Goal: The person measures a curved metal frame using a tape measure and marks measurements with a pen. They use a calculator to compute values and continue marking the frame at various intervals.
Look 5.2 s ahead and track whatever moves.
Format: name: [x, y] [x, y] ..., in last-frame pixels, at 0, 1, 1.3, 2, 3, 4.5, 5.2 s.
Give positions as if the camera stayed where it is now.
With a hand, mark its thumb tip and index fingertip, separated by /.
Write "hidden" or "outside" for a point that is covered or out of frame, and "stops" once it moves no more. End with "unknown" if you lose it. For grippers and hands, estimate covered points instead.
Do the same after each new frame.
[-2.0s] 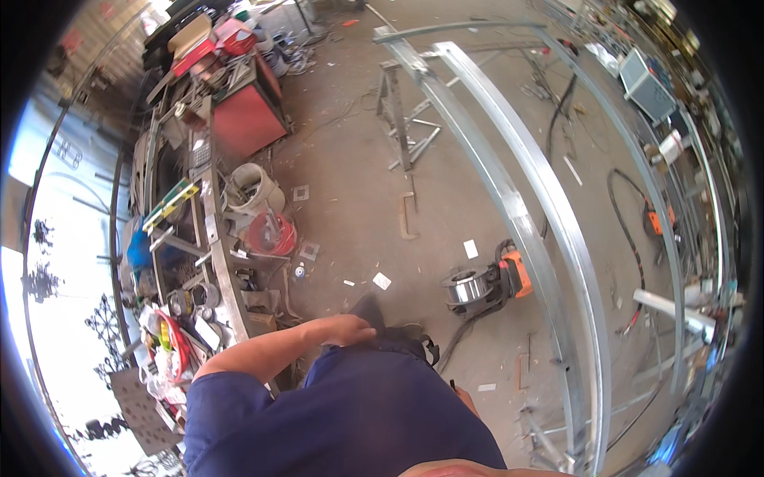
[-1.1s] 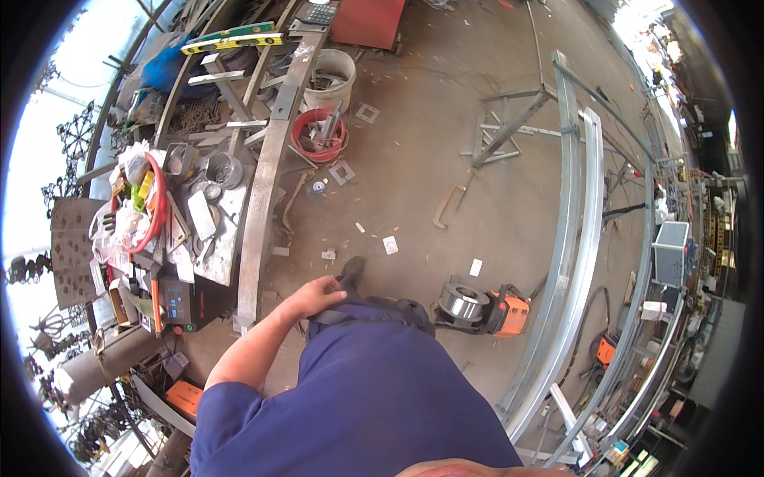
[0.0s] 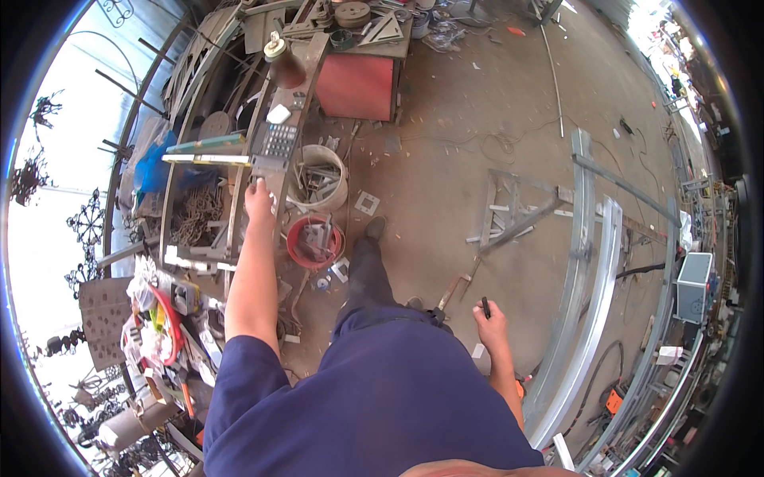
black desktop calculator: [275, 144] [359, 125] [387, 113] [486, 148] [552, 205] [576, 180] [588, 227]
black marker pen: [486, 308] [397, 100] [433, 107] [529, 183] [575, 252] [584, 207] [600, 265]
left hand: [260, 179]/[262, 182] [328, 89]/[336, 93] [362, 68]/[372, 75] [477, 126]/[484, 107] [560, 213]/[566, 166] [586, 149]/[586, 154] [606, 207]/[602, 205]
right hand: [476, 308]/[479, 307] [378, 99]/[382, 104] [419, 105]/[413, 106] [518, 172]/[503, 162] [574, 240]/[565, 227] [578, 188]/[582, 195] [600, 254]/[597, 247]

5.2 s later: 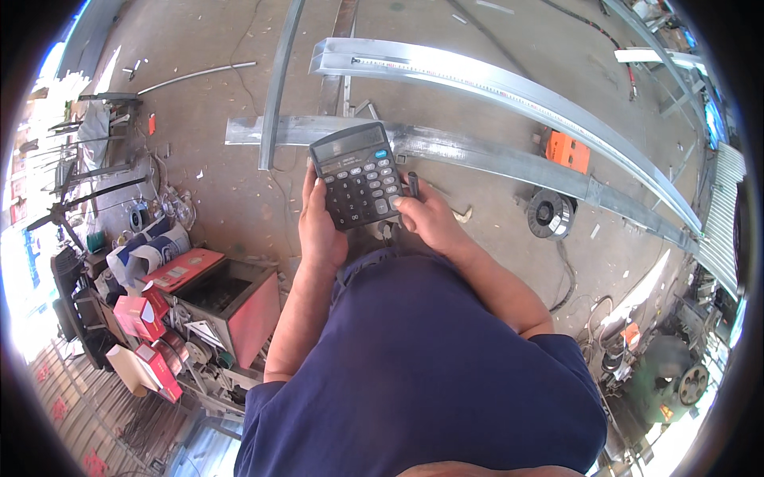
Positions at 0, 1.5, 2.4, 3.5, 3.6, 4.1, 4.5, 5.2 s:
black desktop calculator: [357, 175] [381, 115] [378, 106] stops
black marker pen: [414, 186] [429, 65] [414, 64] [411, 64] [411, 64] [411, 64] [412, 64] [417, 63]
left hand: [320, 182]/[318, 161] [374, 94]/[369, 73] [372, 85]/[367, 72] stops
right hand: [396, 199]/[386, 183] [414, 60]/[411, 58] [393, 61]/[394, 62] [390, 61]/[393, 62] [390, 61]/[392, 62] [390, 62]/[392, 62] [390, 62]/[392, 63] [397, 59]/[398, 62]

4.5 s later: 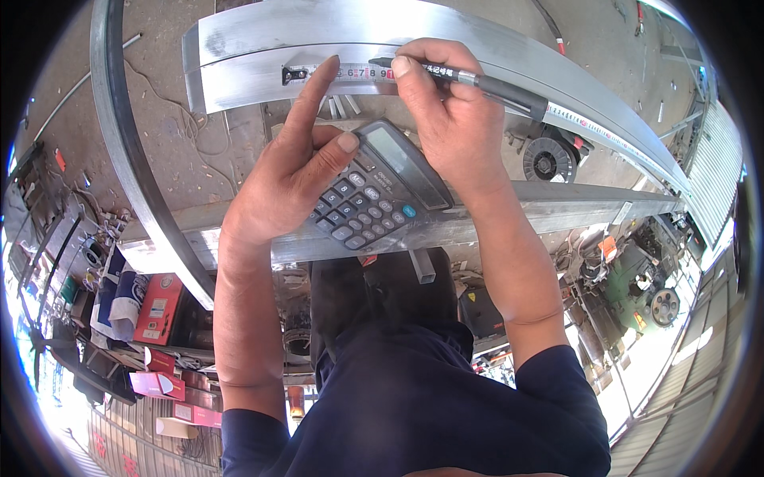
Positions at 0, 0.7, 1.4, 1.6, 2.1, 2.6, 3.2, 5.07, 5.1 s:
black desktop calculator: [376, 186] [374, 186] [370, 186] [368, 193] [398, 202] [398, 172] [402, 172] [433, 181] [433, 181]
black marker pen: [460, 80] [470, 71] [489, 78] [509, 99] [534, 155] [503, 197] [497, 207] [538, 91] [537, 90]
left hand: [353, 135]/[327, 71] [352, 139]/[330, 69] [350, 144]/[332, 72] [344, 150]/[329, 77] [351, 149]/[339, 96] [325, 139]/[351, 124] unknown
right hand: [396, 65]/[401, 62] [415, 54]/[412, 51] [440, 60]/[436, 53] [464, 78]/[460, 63] [504, 144]/[507, 107] [452, 225]/[489, 149] [447, 233]/[488, 160] [508, 75]/[488, 71] [505, 74]/[484, 71]

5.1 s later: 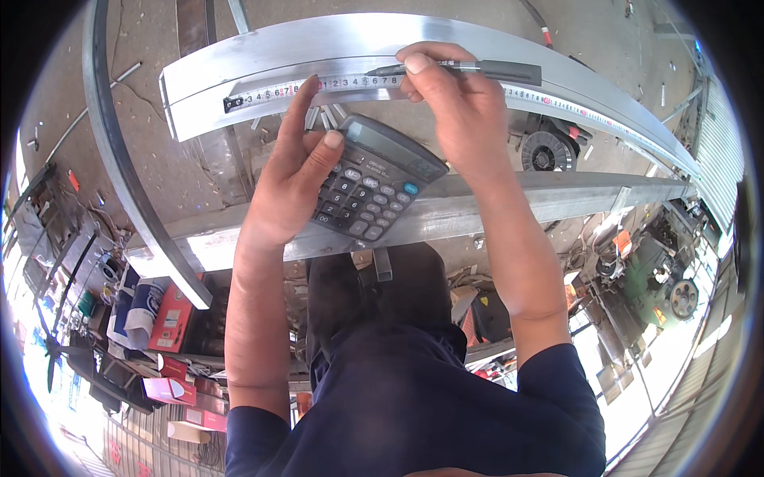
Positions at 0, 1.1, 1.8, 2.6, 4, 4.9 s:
black desktop calculator: [374, 179] [357, 175] [358, 175] [358, 174] [358, 176] [352, 213]
black marker pen: [456, 69] [453, 68] [448, 68] [448, 68] [458, 59] [491, 218]
left hand: [336, 139]/[313, 89] [320, 131]/[292, 89] [319, 131]/[293, 91] [318, 133]/[297, 89] [318, 133]/[296, 90] [288, 177]/[316, 159]
right hand: [412, 61]/[400, 64] [405, 63]/[402, 64] [399, 64]/[398, 65] [393, 66]/[397, 65] [413, 50]/[408, 53] [448, 204]/[468, 152]

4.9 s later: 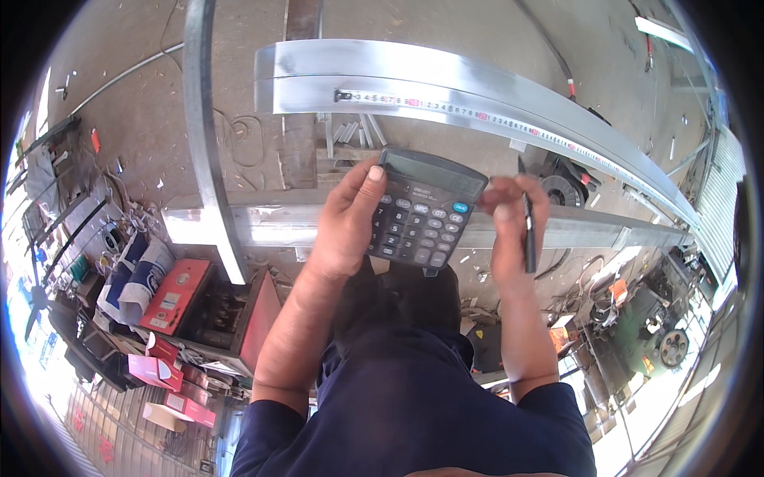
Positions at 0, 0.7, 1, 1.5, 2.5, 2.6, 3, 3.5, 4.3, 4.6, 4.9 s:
black desktop calculator: [421, 210] [383, 225] [375, 242] [416, 238] [495, 182] [494, 180] [490, 193] [485, 192] [478, 191] stops
black marker pen: [529, 227] [464, 279] [454, 298] [493, 293] [601, 186] [600, 182] [583, 141] [561, 122] [544, 118] stops
left hand: [377, 169]/[394, 161] [327, 191]/[354, 183] [315, 203]/[346, 193] [359, 197]/[388, 190] [470, 144]/[479, 148] [472, 143]/[476, 144] [481, 151]/[456, 117] [472, 149]/[448, 114] [465, 151]/[445, 116] stops
right hand: [500, 212]/[516, 176] [425, 285]/[450, 243] [411, 301]/[440, 263] [455, 295]/[480, 257] [596, 175]/[583, 157] [595, 170]/[580, 154] [571, 130]/[553, 126] [545, 112]/[527, 112] [519, 111]/[509, 111] stops

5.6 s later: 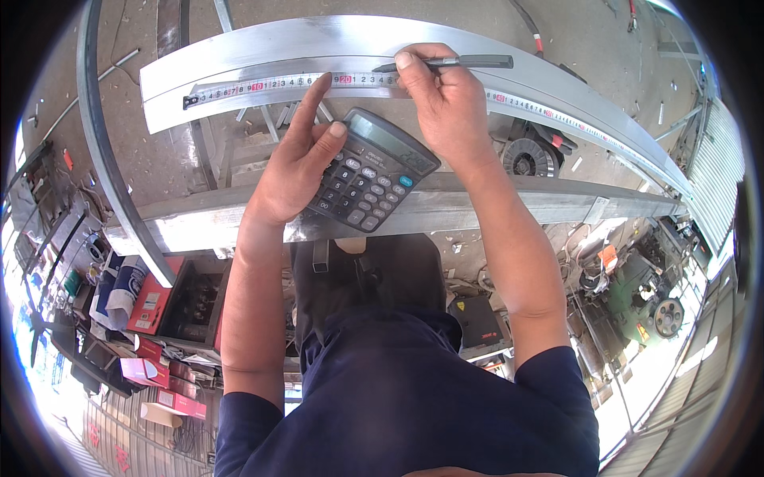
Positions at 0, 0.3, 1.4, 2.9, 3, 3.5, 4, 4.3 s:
black desktop calculator: [371, 169] [371, 169] [370, 170] [371, 177] [371, 176] [377, 171] [392, 171] [400, 169]
black marker pen: [443, 63] [443, 63] [441, 62] [520, 141] [507, 178] [466, 222] [476, 219] [492, 214]
left hand: [339, 127]/[326, 88] [338, 126]/[325, 88] [338, 125]/[327, 88] [319, 127]/[334, 116] [317, 133]/[339, 127] [318, 134]/[347, 129] [337, 131]/[366, 129] [351, 128]/[375, 126]
right hand: [396, 59]/[398, 64] [396, 58]/[398, 62] [395, 61]/[398, 62] [491, 116]/[494, 89] [465, 168]/[486, 131] [419, 229]/[443, 191] [435, 226]/[459, 187] [460, 212]/[475, 182]

